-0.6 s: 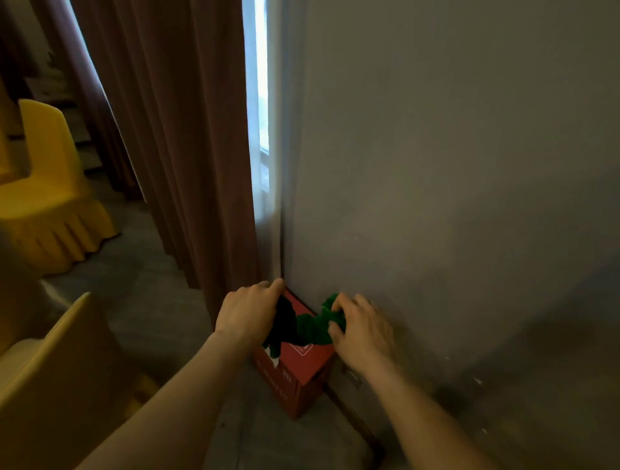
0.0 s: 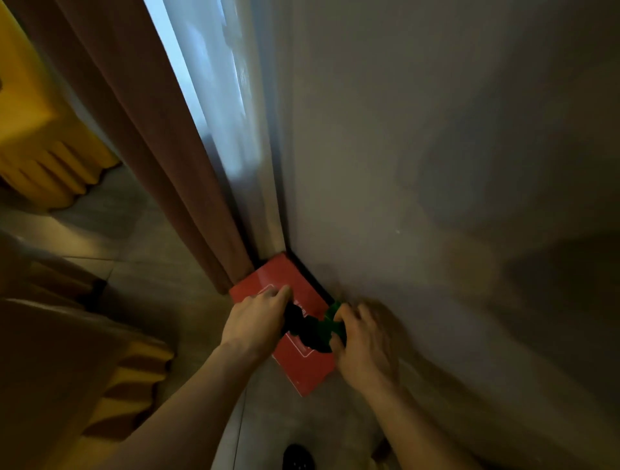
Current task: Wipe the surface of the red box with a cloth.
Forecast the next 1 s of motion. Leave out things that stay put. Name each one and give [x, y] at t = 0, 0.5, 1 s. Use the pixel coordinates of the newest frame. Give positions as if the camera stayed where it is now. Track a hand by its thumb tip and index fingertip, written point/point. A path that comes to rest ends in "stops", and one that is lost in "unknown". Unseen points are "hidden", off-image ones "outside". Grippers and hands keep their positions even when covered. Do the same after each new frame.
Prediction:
left hand: [288, 317]/[290, 302] [284, 327]/[286, 315] [302, 363]/[297, 317]
right hand: [333, 336]/[337, 318] [322, 342]/[323, 328] [305, 365]/[317, 327]

